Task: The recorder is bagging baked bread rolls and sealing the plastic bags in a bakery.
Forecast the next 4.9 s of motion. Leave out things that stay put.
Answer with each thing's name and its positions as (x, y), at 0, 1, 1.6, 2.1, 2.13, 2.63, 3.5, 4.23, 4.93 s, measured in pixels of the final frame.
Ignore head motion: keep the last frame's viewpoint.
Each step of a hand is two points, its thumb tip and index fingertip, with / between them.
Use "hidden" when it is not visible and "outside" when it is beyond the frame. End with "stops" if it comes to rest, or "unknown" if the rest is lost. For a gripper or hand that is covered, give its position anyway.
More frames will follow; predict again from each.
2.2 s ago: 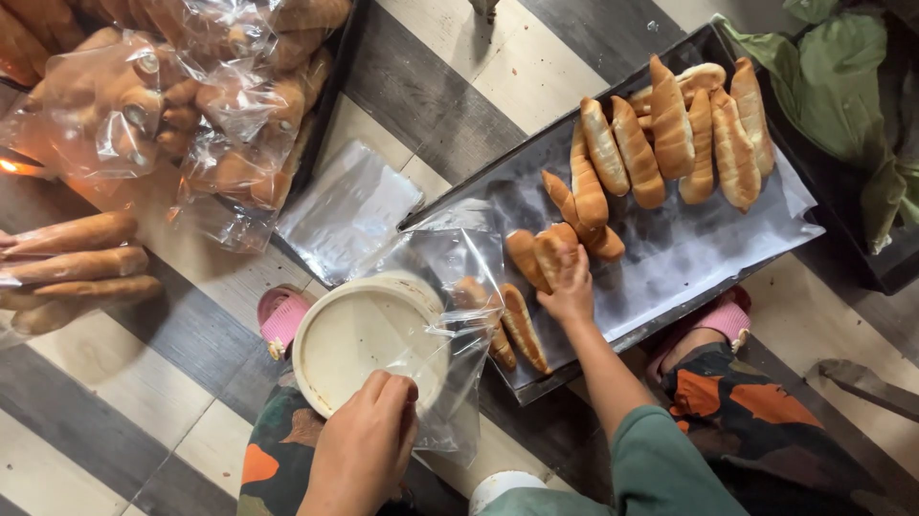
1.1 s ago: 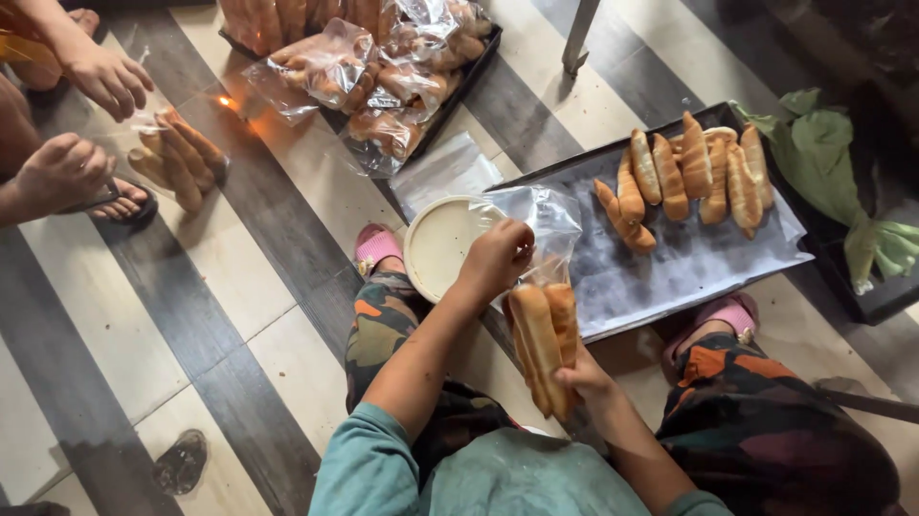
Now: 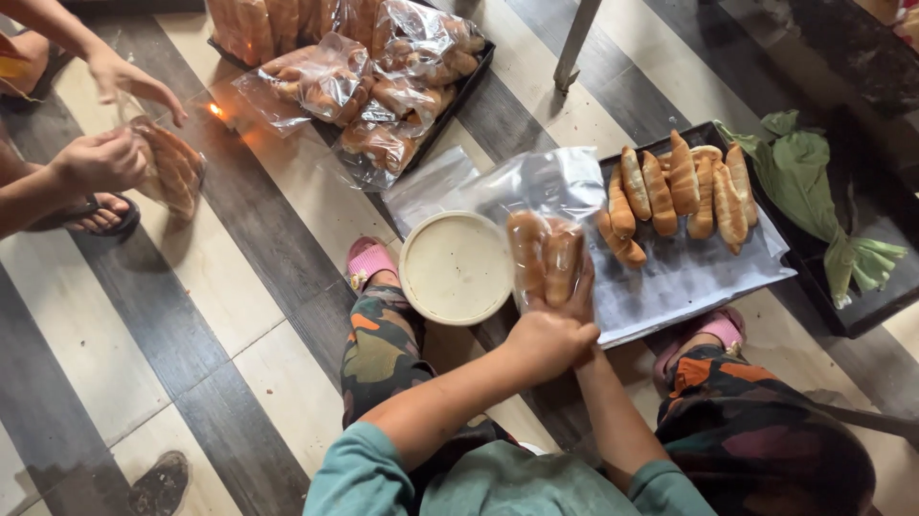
clear plastic bag: (543, 222) (464, 285) (457, 282) (449, 282) (450, 282) (450, 278) (449, 286) hidden hidden
bunch of three bread rolls: (546, 261) (460, 286) (449, 289) (447, 283) (449, 283) (443, 261) stops
pair of long bread rolls: (627, 193) (627, 193) (627, 193) (627, 193) (627, 193) (627, 193) (627, 193) (627, 193) (594, 201)
left hand: (579, 338)/(578, 337) (530, 359)/(527, 350) (525, 340)/(525, 337) (527, 340)/(526, 334) (527, 341)/(526, 335) (530, 334)/(526, 335) (514, 371)/(516, 366) unknown
right hand: (527, 296)/(555, 262) (463, 301)/(469, 271) (474, 293)/(474, 263) (471, 307)/(467, 288) (474, 302)/(469, 286) (461, 330)/(449, 306) (589, 318)/(584, 315) (578, 236)/(606, 226) (587, 249)/(596, 224)

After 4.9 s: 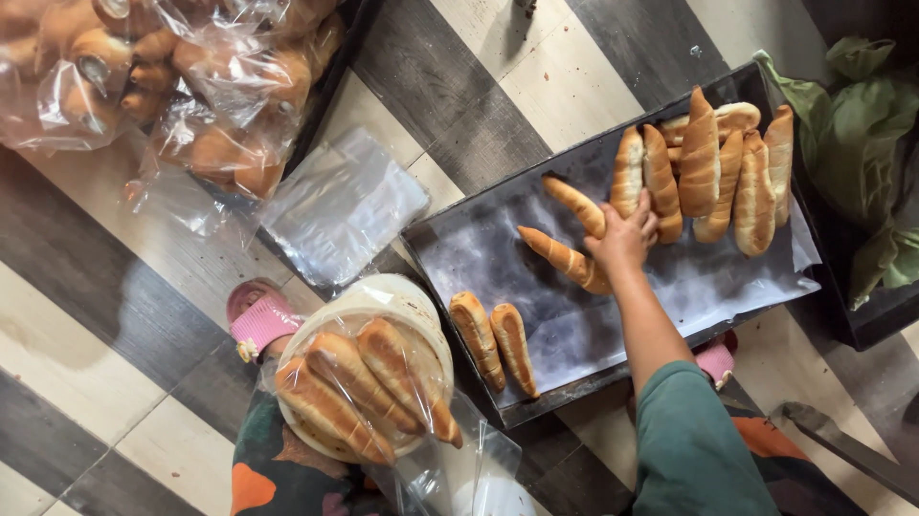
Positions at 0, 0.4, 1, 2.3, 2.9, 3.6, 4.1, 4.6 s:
clear plastic bag: hidden (400, 393) (410, 467) (410, 467) (424, 405) (404, 407) (391, 406) (398, 409)
pair of long bread rolls: (603, 191) (637, 237) outside outside outside (538, 468) (445, 331) (417, 348)
right hand: (586, 242)/(601, 209) (634, 279)/(620, 246) (632, 499)/(607, 428) outside/(679, 465) outside/(726, 479) (569, 432)/(593, 402) (503, 333)/(511, 330) (470, 349)/(497, 314)

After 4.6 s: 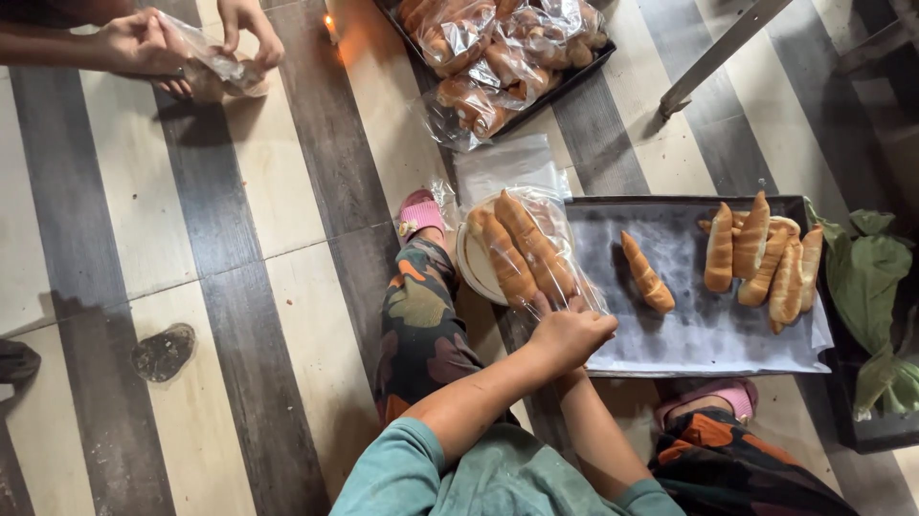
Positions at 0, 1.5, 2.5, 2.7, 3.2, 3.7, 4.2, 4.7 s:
clear plastic bag: (528, 251) (545, 254) (565, 214) (582, 208) (567, 250) (567, 254) (575, 261) (577, 262)
pointed ridged bread roll: (648, 274) (648, 274) (638, 260) (638, 261) (695, 392) (652, 364) (593, 262) (586, 241)
left hand: (607, 333)/(600, 328) (598, 353)/(600, 348) (584, 349)/(587, 345) (595, 344)/(598, 341) (617, 342)/(618, 341) (643, 332)/(643, 329) (652, 342)/(639, 338) (641, 337)/(634, 330)
right hand: (537, 302)/(568, 283) (570, 339)/(569, 324) (619, 309)/(640, 301) (618, 308)/(623, 305) (694, 435)/(707, 410) (635, 405)/(660, 385) (624, 321)/(617, 309) (597, 311)/(587, 295)

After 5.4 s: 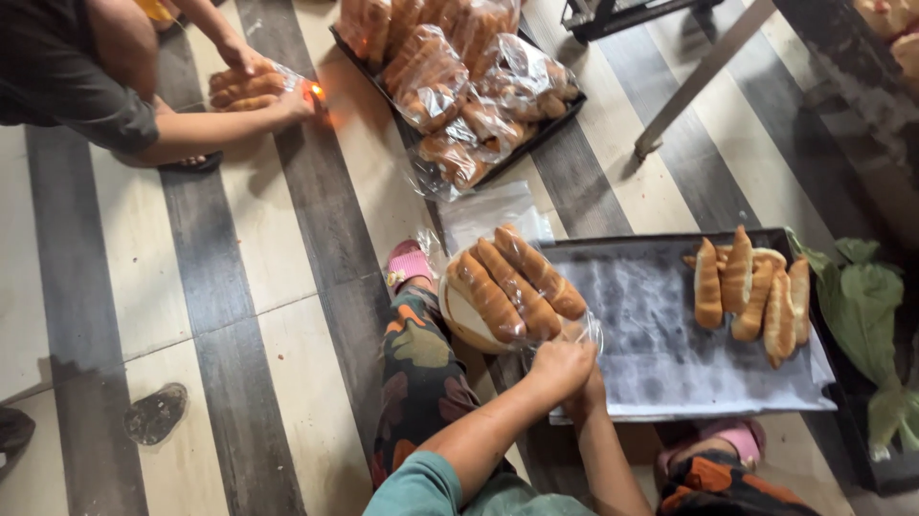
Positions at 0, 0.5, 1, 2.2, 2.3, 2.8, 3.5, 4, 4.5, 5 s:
clear plastic bag: (520, 291) (521, 294) (542, 290) (353, 173) (348, 161) (375, 148) stops
bunch of three bread rolls: (510, 284) (510, 290) (520, 284) (347, 164) (345, 154) (374, 138) stops
pair of long bread rolls: (504, 294) (505, 298) (518, 301) (335, 167) (333, 155) (359, 136) stops
pointed ridged bread roll: (540, 272) (539, 271) (505, 245) (356, 150) (361, 140) (393, 134) stops
clear plastic bag: hidden hidden hidden hidden hidden (491, 202) (537, 157) (631, 265) (604, 278) (621, 248)
left hand: (585, 358)/(583, 356) (599, 399)/(588, 391) (593, 240)/(593, 232) (482, 84)/(486, 93) (484, 82)/(488, 89) (524, 82)/(526, 92) (541, 222)/(539, 153) (584, 243)/(603, 241) (594, 241)/(625, 211) (576, 200)/(581, 196)
right hand: (589, 345)/(567, 342) (594, 334)/(583, 344) (627, 281)/(604, 279) (458, 169)/(447, 174) (477, 175)/(466, 179) (535, 173)/(523, 174) (564, 178)/(594, 158) (637, 250)/(684, 219) (628, 250)/(572, 226) (662, 284)/(652, 262)

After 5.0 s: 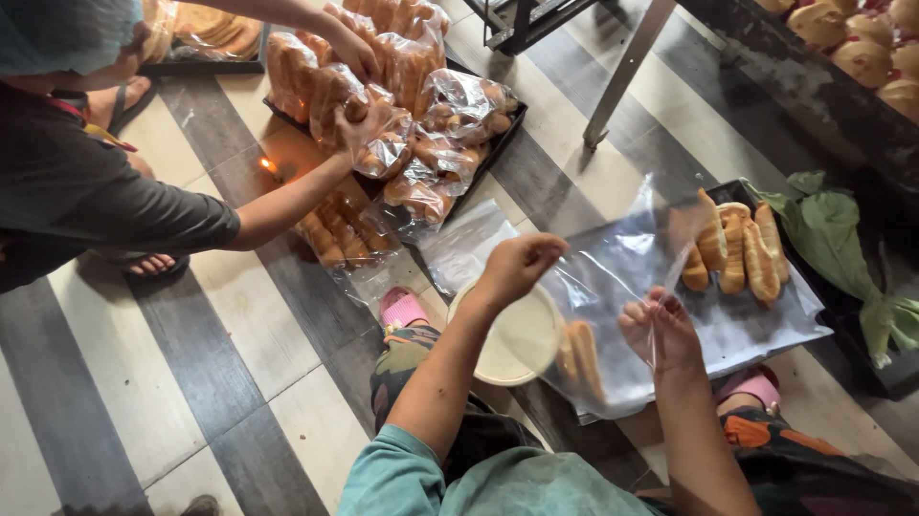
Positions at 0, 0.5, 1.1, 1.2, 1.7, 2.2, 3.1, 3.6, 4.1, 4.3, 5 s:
clear plastic bag: (617, 287) (593, 273) (632, 353) (629, 345) (612, 297) (581, 333) (578, 328) (575, 332) (586, 329) (577, 306) (565, 269)
left hand: (559, 255)/(562, 248) (526, 238)/(536, 215) (580, 322)/(593, 298) (578, 308)/(585, 298) (569, 290)/(560, 291) (602, 304)/(598, 302) (590, 306)/(586, 311) (598, 316)/(599, 309) (579, 325)/(572, 316) (575, 297)/(562, 295) (543, 301)/(549, 291)
right hand: (668, 310)/(651, 289) (642, 336)/(649, 330) (644, 345)/(636, 349) (643, 340)/(635, 342) (661, 305)/(678, 281) (613, 328)/(610, 313) (614, 323)/(608, 315) (612, 321)/(605, 316) (625, 318)/(625, 326) (608, 316)/(617, 325) (616, 270)/(587, 247)

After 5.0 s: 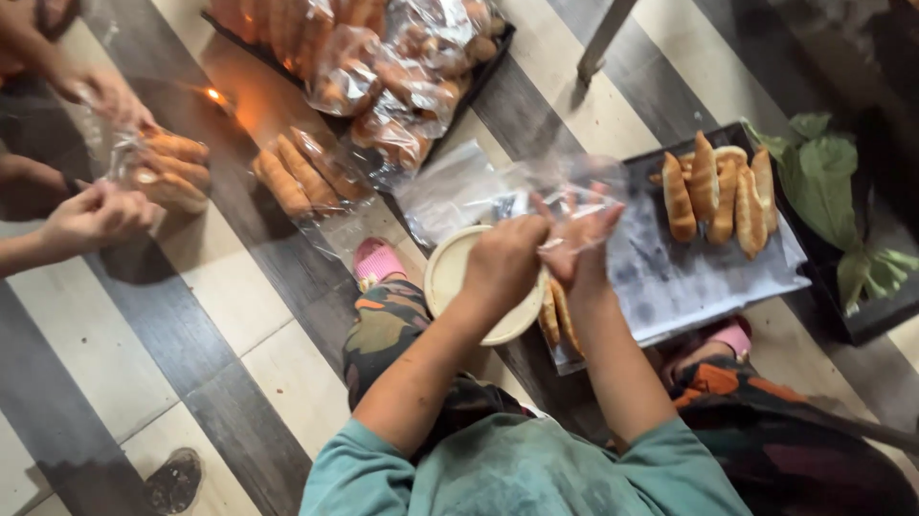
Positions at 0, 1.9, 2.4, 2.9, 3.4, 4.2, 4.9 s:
clear plastic bag: (563, 208) hidden hidden (480, 288) (491, 268) (501, 273) (566, 271)
ridged golden bread roll: (678, 198) (678, 198) (678, 198) (590, 176) (633, 234) (649, 214) outside
pale-sided golden bread roll: (704, 176) (625, 218) (605, 263) (613, 266) (627, 297) (631, 311) (647, 287)
slender golden bread roll: (684, 176) (684, 176) (662, 178) (689, 225) stops
right hand: (620, 209)/(588, 178) (625, 222)/(633, 212) (633, 185)/(632, 173) (552, 259)/(563, 217) (561, 280)/(566, 274) (591, 279)/(599, 246) (706, 293)/(724, 282)

